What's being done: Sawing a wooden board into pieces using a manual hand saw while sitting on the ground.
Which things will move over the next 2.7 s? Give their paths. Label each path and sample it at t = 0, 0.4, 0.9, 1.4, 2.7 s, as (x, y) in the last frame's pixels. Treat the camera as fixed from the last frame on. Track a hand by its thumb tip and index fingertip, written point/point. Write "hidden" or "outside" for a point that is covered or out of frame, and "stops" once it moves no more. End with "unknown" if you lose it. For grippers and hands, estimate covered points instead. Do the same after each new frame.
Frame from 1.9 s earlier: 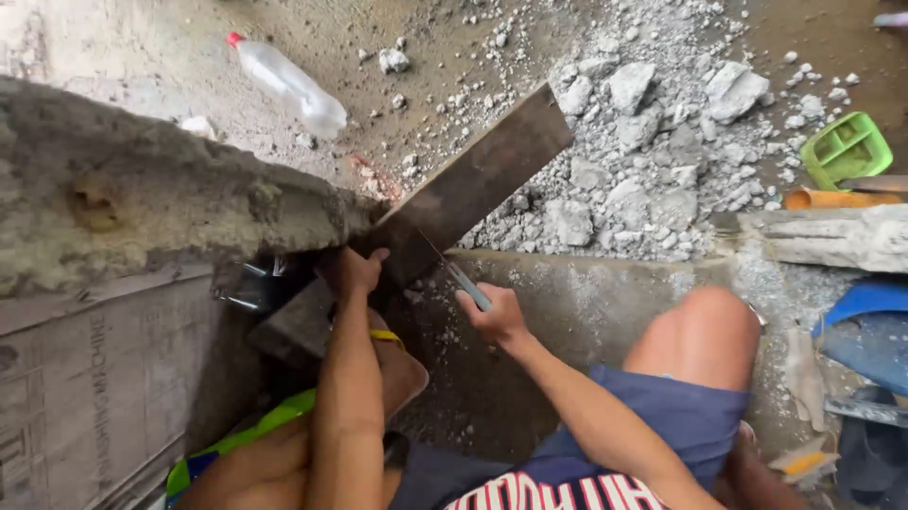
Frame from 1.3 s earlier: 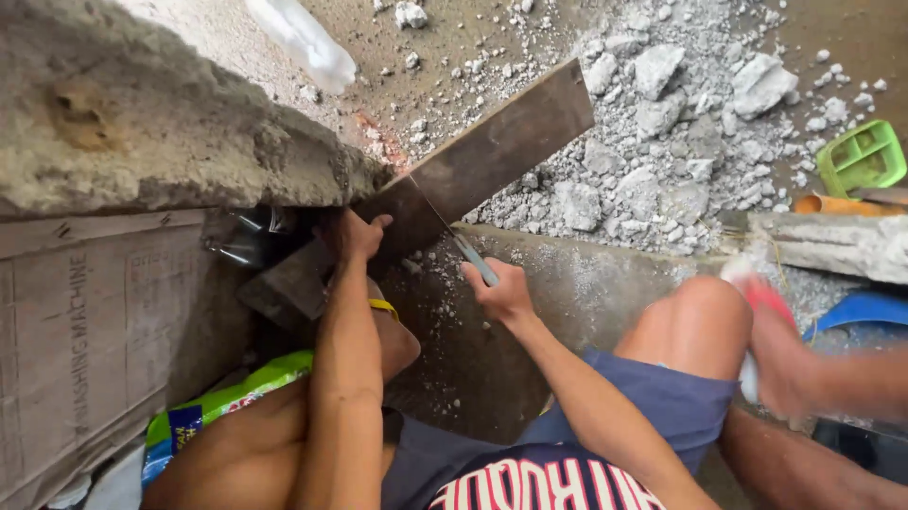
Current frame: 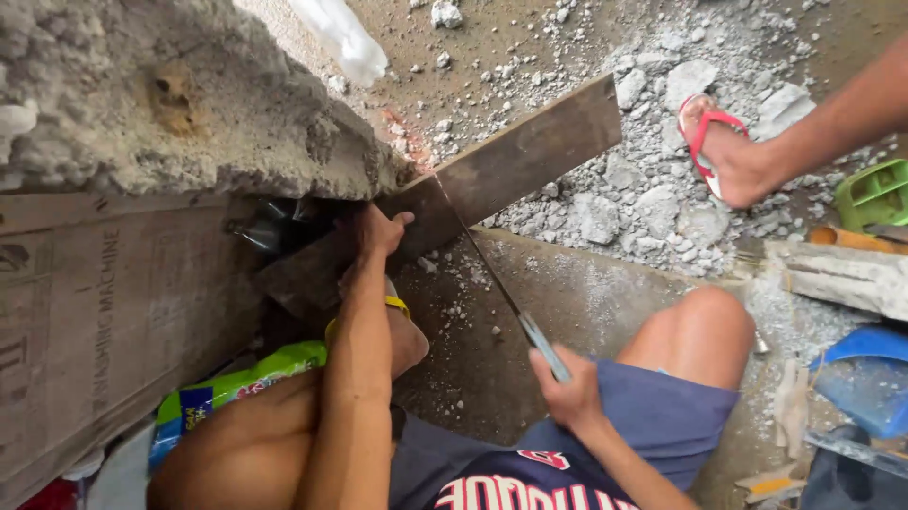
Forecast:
hand saw with grey-blue handle: (508, 297) (473, 229) (584, 230) (593, 231) (645, 260)
short wooden board: (529, 149) (533, 152) (528, 170) stops
dark wooden plank: (338, 258) (340, 252) (351, 253) (310, 292) hidden
left hand: (412, 213)/(374, 202) (411, 214)/(370, 195) (391, 232)/(368, 213) (310, 295)/(272, 270) (508, 186)/(509, 135)
right hand: (534, 355)/(550, 377) (480, 258)/(496, 286) (592, 293)/(596, 319) (599, 293)/(593, 323) (621, 334)/(625, 356)

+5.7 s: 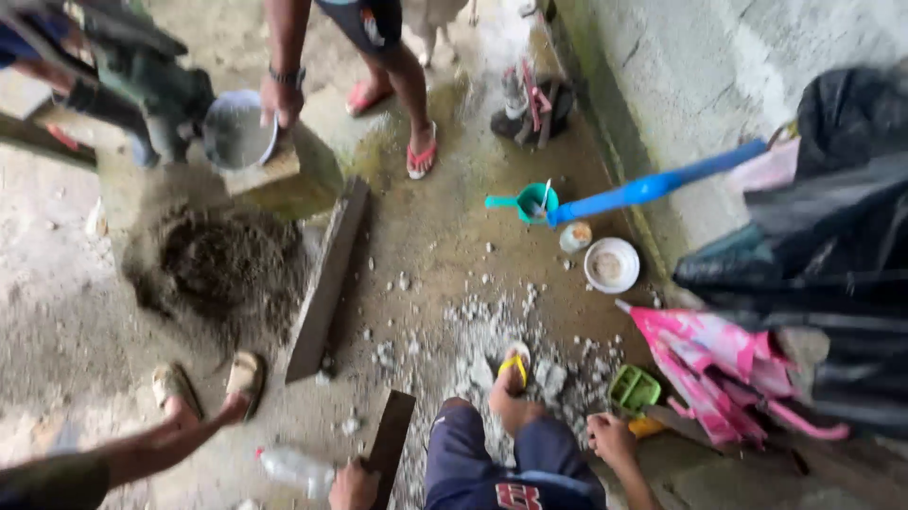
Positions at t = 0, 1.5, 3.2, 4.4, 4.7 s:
short wooden board: (387, 446) (416, 187) outside outside outside
machete with black handle: hidden (525, 120) outside outside outside
left hand: (375, 464)/(373, 459) (403, 198)/(391, 198) outside outside outside
right hand: (589, 429)/(586, 436) (516, 149)/(530, 152) outside outside outside

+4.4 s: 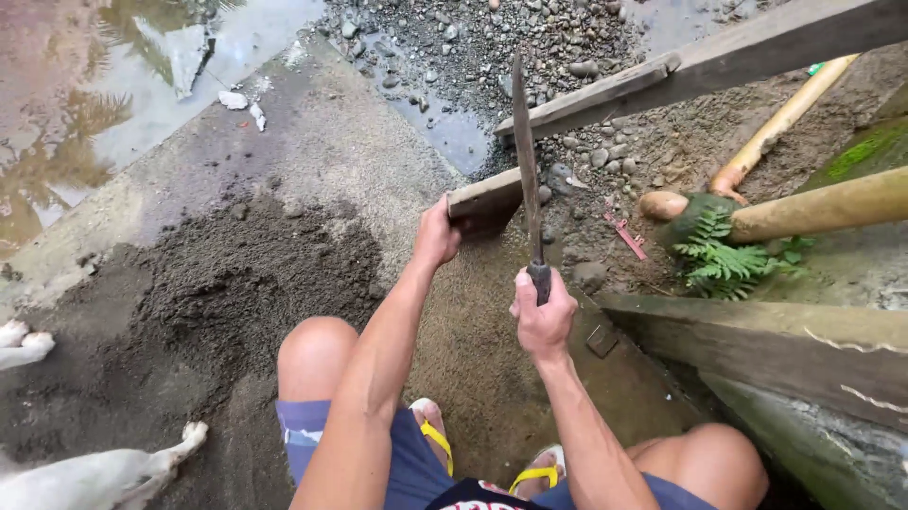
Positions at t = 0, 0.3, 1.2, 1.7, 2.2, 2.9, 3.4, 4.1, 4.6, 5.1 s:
short wooden board: (487, 203) (492, 202) (489, 205) (486, 201) (486, 199) (495, 231) (517, 217) (508, 197) (491, 192) (443, 289)
machete with black handle: (529, 184) (512, 184) (767, 377) (472, 209) (465, 178) (481, 232) (503, 220) (503, 206) (501, 171) outside
left hand: (467, 217)/(466, 200) (455, 213)/(466, 197) (443, 213)/(452, 194) (456, 209)/(446, 201) (473, 195)/(439, 167) (443, 212)/(472, 224) (460, 209)/(486, 219) (465, 221)/(469, 201) (461, 203)/(458, 191) (460, 197)/(458, 196)
right hand: (525, 269)/(517, 283) (514, 281)/(510, 294) (622, 357)/(579, 312) (476, 276)/(484, 292) (458, 261)/(461, 280) (472, 300)/(479, 318) (499, 305)/(507, 320) (510, 293)/(519, 283) (507, 269)/(516, 259) (836, 495)/(759, 321)

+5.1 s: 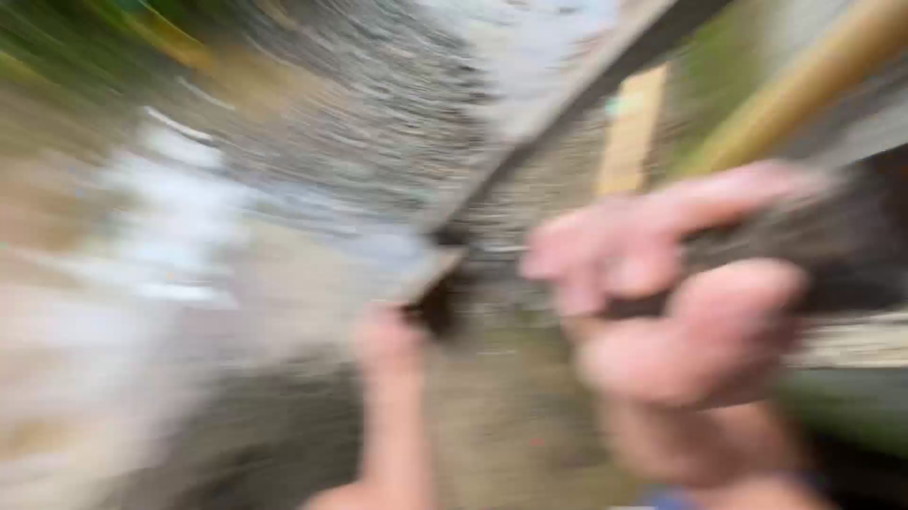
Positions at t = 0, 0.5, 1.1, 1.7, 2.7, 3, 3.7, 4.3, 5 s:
short wooden board: (433, 288) (476, 193) (474, 182) hidden (479, 188) (475, 189) (486, 132) (463, 165) (442, 206)
machete with black handle: (837, 234) (483, 141) (469, 181) hidden (467, 169) (505, 97) (510, 108) (453, 138) (430, 181)
left hand: (443, 197)/(441, 197) (445, 201)/(443, 197) (434, 160)/outside (355, 161)/outside (454, 209)/(433, 178) (447, 199)/(442, 185) (405, 188)/(399, 181) (348, 165)/(343, 156) (321, 159)/(303, 141)
right hand: (762, 303)/(700, 207) (483, 246)/(489, 252) (464, 247)/(474, 249) (452, 234)/(462, 240) (479, 248)/(485, 255) (507, 219)/(508, 226) (516, 208)/(511, 221) (475, 202)/(485, 214) (460, 253)/(476, 262)

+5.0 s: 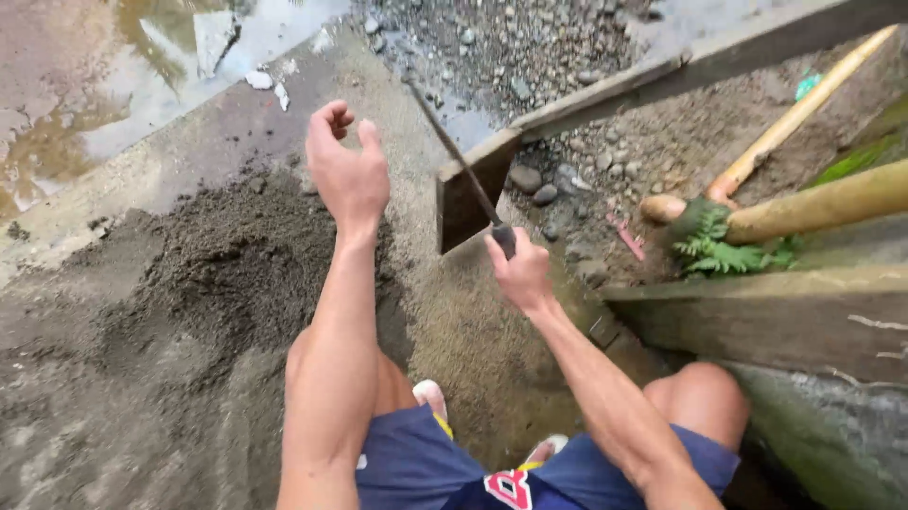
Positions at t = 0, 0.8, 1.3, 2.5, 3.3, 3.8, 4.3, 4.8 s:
short wooden board: (472, 191) (631, 122) (484, 214) (687, 116) (520, 215) (522, 200) (490, 208) (451, 227)
machete with black handle: (463, 166) (709, 119) (467, 194) (811, 154) (517, 208) (501, 218) (537, 248) (549, 266)
left hand: (364, 129)/(349, 109) (323, 115)/(304, 102) (306, 119)/(278, 103) (328, 120)/(301, 105) (560, 267)/(513, 239) (525, 219)/(503, 222) (496, 222)/(482, 222) (447, 269)/(437, 255)
right hand: (484, 240)/(499, 251) (629, 235)/(597, 265) (488, 266)/(494, 267) (632, 212)/(616, 238) (517, 293)/(519, 307) (499, 282)/(511, 291) (575, 295)/(584, 300) (525, 317)/(529, 338)

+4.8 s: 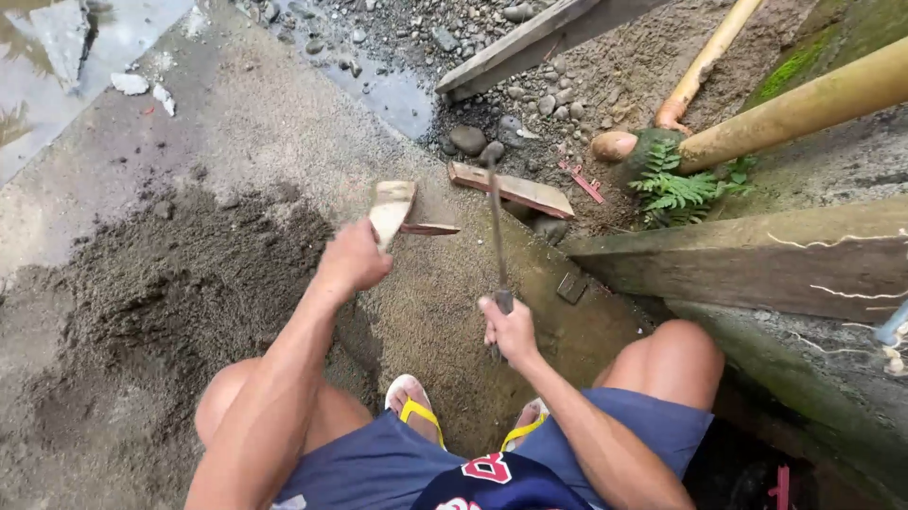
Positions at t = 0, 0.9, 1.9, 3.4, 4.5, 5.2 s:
short wooden board: (389, 215) (442, 237) (420, 169) (455, 152) (502, 127) (450, 177)
machete with black handle: (498, 241) (505, 138) (574, 111) (454, 134) (521, 108) (443, 177)
left hand: (392, 261)/(379, 248) (429, 202)/(401, 196) (421, 174)/(399, 152) (432, 172)/(426, 165) (326, 160)/(326, 138) (378, 166)/(365, 129)
right hand: (481, 298)/(488, 318) (447, 250)/(472, 245) (540, 211)/(553, 210) (469, 215)/(481, 220) (520, 232)/(517, 237) (449, 240)/(462, 245)

